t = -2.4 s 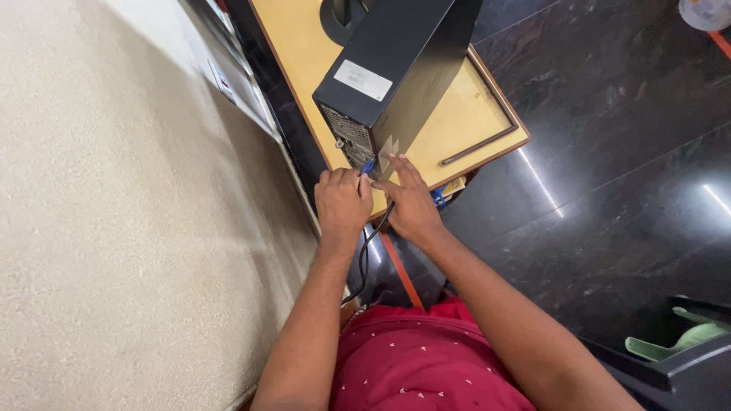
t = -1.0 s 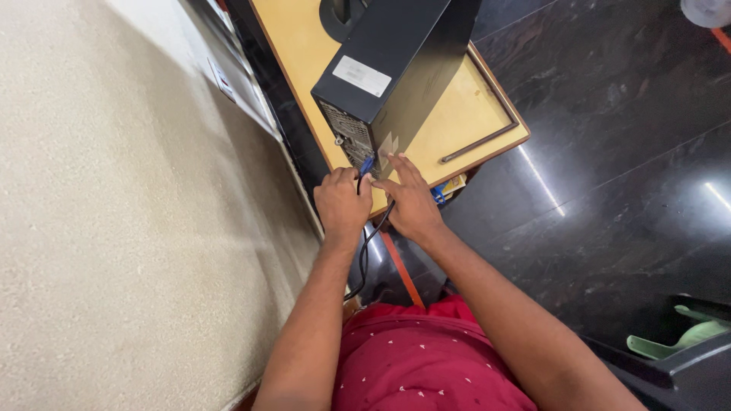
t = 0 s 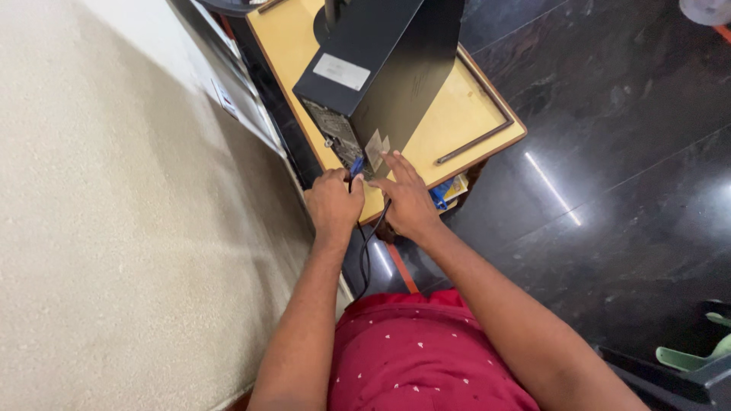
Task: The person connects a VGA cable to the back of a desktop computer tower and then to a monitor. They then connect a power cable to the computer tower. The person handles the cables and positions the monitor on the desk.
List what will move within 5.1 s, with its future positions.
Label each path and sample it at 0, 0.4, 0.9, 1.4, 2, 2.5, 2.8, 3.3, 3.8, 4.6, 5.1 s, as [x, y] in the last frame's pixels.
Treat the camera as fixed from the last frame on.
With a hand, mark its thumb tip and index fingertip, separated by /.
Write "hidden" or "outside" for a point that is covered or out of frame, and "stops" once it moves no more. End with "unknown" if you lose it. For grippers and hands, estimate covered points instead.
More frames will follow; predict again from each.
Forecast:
black VGA cable with blue plugs: [365, 244] [365, 244] [364, 243] [364, 246] [365, 246] [365, 246] [363, 249] [378, 213] [350, 179] [368, 134] [311, 83]
left hand: [359, 176]/[348, 177] [359, 175]/[348, 174] [359, 175]/[349, 173] [359, 175]/[346, 176] [359, 171]/[352, 173] [361, 172]/[354, 174] [356, 182]/[351, 170] [379, 222]/[375, 213] [310, 198]/[305, 198] [277, 171]/[271, 174] [229, 109]/[228, 113]
right hand: [388, 195]/[372, 182] [389, 194]/[371, 183] [389, 193]/[373, 182] [391, 195]/[373, 183] [391, 195]/[375, 184] [391, 194]/[376, 185] [391, 192]/[375, 183] [388, 196]/[381, 189] [402, 187]/[401, 179] [495, 89]/[496, 79] [467, 46]/[476, 34]

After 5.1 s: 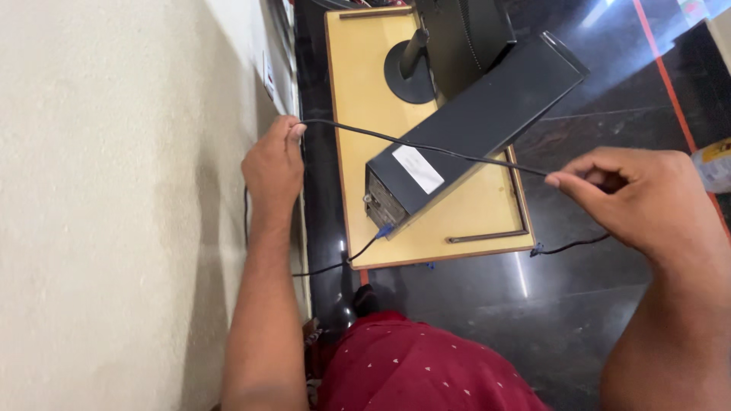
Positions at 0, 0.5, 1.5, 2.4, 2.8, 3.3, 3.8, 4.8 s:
black VGA cable with blue plugs: [394, 140] [408, 135] [529, 135] [421, 129] [423, 142] [422, 141] [421, 145] [421, 134]
left hand: [300, 124]/[296, 126] [324, 146]/[323, 133] [503, 128]/[495, 122] [383, 127]/[381, 120] [382, 129]/[380, 121] [379, 134]/[379, 124] [378, 129]/[381, 118] [336, 147]/[333, 140]
right hand: [562, 181]/[575, 173] [533, 138]/[540, 128] [539, 195]/[522, 192] [476, 183]/[463, 197] [496, 219]/[490, 233] [498, 221]/[485, 235] [499, 221]/[491, 241] [537, 128]/[559, 121]

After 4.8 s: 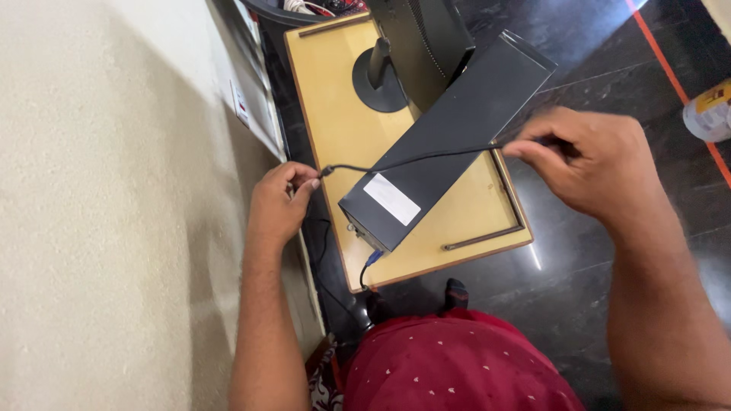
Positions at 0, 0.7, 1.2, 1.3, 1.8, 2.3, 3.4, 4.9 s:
black VGA cable with blue plugs: [394, 164] [483, 107] [460, 20] [455, 8] outside outside outside outside
black monitor with round stand: [418, 48] [418, 48] [418, 48] [418, 48] [418, 48] [418, 48] outside outside
left hand: [314, 183]/[311, 175] [479, 125]/[474, 107] [421, 66]/[414, 58] [414, 57]/[408, 52] outside outside outside outside
right hand: [506, 151]/[527, 141] [506, 103]/[507, 82] [522, 5]/outside outside outside outside outside outside

